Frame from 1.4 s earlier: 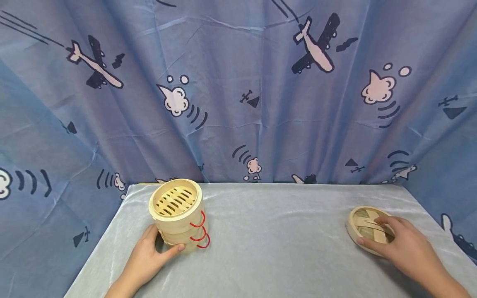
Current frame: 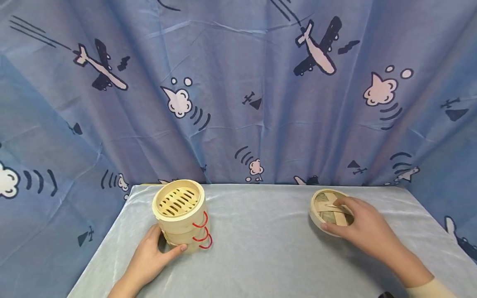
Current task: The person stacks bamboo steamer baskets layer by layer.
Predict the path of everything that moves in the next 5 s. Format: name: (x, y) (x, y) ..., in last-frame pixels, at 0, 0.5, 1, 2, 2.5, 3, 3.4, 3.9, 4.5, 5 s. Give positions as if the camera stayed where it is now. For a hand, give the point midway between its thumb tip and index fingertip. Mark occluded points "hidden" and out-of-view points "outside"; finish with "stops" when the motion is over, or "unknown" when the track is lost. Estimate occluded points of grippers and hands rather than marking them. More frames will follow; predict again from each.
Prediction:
round woven bamboo steamer lid: (332, 212) (310, 205) (300, 203) (260, 193) (236, 186) (217, 189) (206, 189) (197, 192) (184, 192) (174, 194)
right hand: (333, 214) (312, 210) (303, 210) (265, 202) (241, 196) (223, 197) (213, 198) (202, 197) (191, 198) (181, 200)

